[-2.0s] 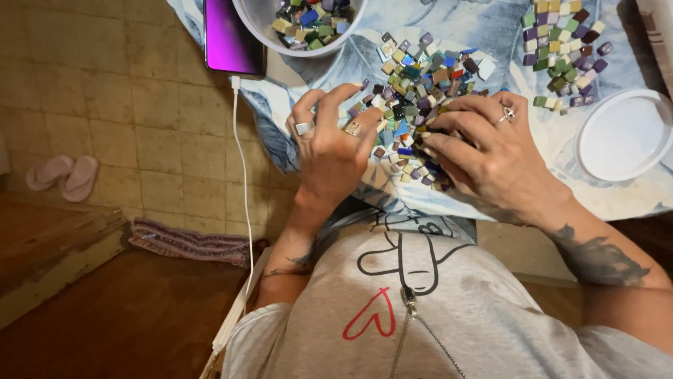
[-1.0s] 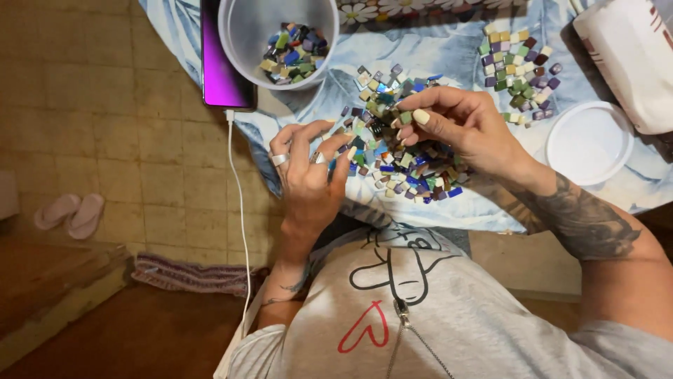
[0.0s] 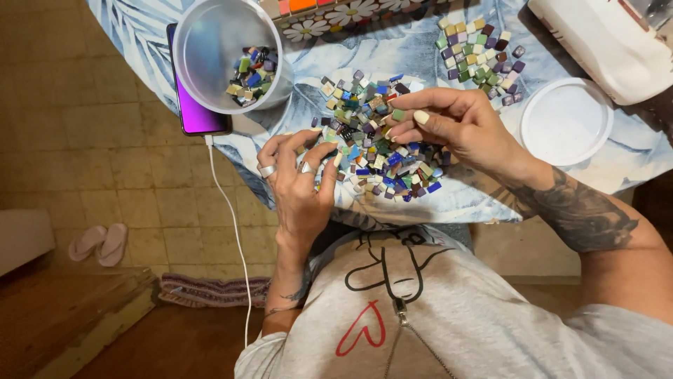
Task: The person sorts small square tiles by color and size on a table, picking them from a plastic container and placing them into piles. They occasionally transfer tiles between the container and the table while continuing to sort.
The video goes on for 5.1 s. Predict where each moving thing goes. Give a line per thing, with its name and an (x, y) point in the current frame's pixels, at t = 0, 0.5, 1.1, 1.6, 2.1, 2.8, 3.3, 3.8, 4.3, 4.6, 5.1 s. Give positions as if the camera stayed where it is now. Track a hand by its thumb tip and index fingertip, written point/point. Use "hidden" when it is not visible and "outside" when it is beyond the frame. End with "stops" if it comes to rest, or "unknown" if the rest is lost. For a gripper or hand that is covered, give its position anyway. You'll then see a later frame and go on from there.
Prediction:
green square tile: (399, 115) (496, 72) (504, 74) (509, 75) stops
purple square tile: hidden hidden hidden hidden hidden (389, 151) (448, 142) hidden hidden hidden hidden
left hand: (336, 153)/(333, 146) (329, 156)/(329, 148) (316, 145)/(313, 137) (333, 152)/(344, 156) (344, 139)/(340, 136) (379, 152)/(390, 146) (420, 147)/(442, 139) (346, 154)/(344, 139) (310, 117)/(323, 99) (321, 106)/(317, 122) (323, 119)/(333, 111)
right hand: (414, 117)/(393, 102) (489, 76)/(498, 63) (446, 103)/(448, 86) (377, 133)/(370, 119) (394, 112)/(377, 101) (386, 159)/(385, 141) (444, 146)/(448, 130) (413, 145)/(419, 133) (411, 145)/(416, 134) (415, 148)/(419, 140) (423, 150)/(426, 146)

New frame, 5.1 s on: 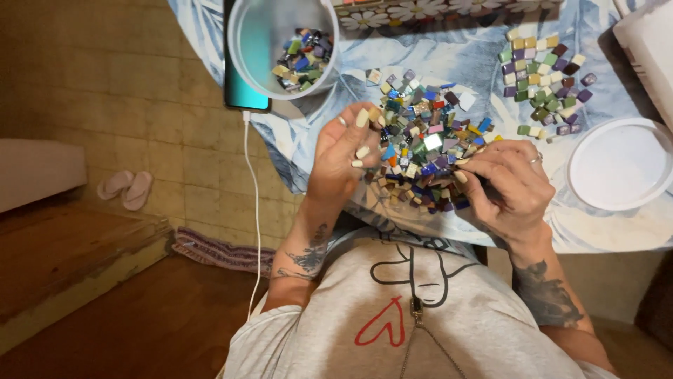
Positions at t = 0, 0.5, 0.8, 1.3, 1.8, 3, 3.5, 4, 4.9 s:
cream square tile: (374, 114) (384, 126) hidden hidden hidden hidden hidden hidden hidden
pale gray square tile: hidden hidden hidden hidden hidden (409, 122) (422, 125) (425, 125) (522, 155)
left hand: (364, 118)/(376, 112) (380, 135)/(386, 129) (389, 133)/(382, 129) (374, 95)/(369, 112) (394, 89)/(393, 87) (407, 127)/(417, 113) (428, 132)/(431, 112) (430, 139)/(432, 111) (505, 195)/(534, 143)
right hand: (460, 167)/(463, 164) (466, 169)/(467, 168) (464, 164)/(465, 162) (469, 161)/(467, 161) (467, 164)/(469, 164) (468, 165)/(469, 170) (470, 167)/(471, 171) (470, 168)/(471, 172) (514, 156)/(524, 148)

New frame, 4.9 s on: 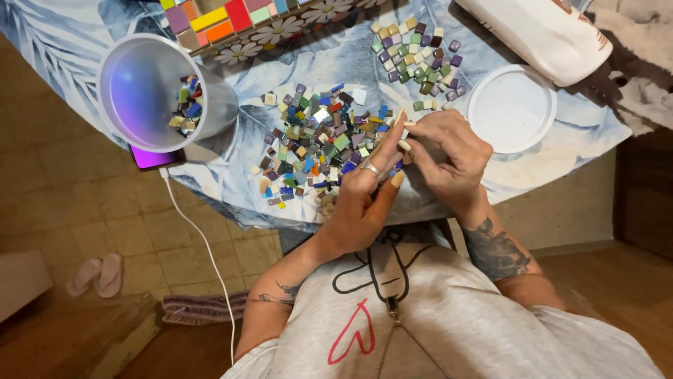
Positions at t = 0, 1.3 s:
pale gray square tile: (405, 134) (384, 140)
left hand: (402, 174)/(404, 122) (384, 171)/(387, 124)
right hand: (404, 135)/(408, 127) (399, 150)/(413, 138)

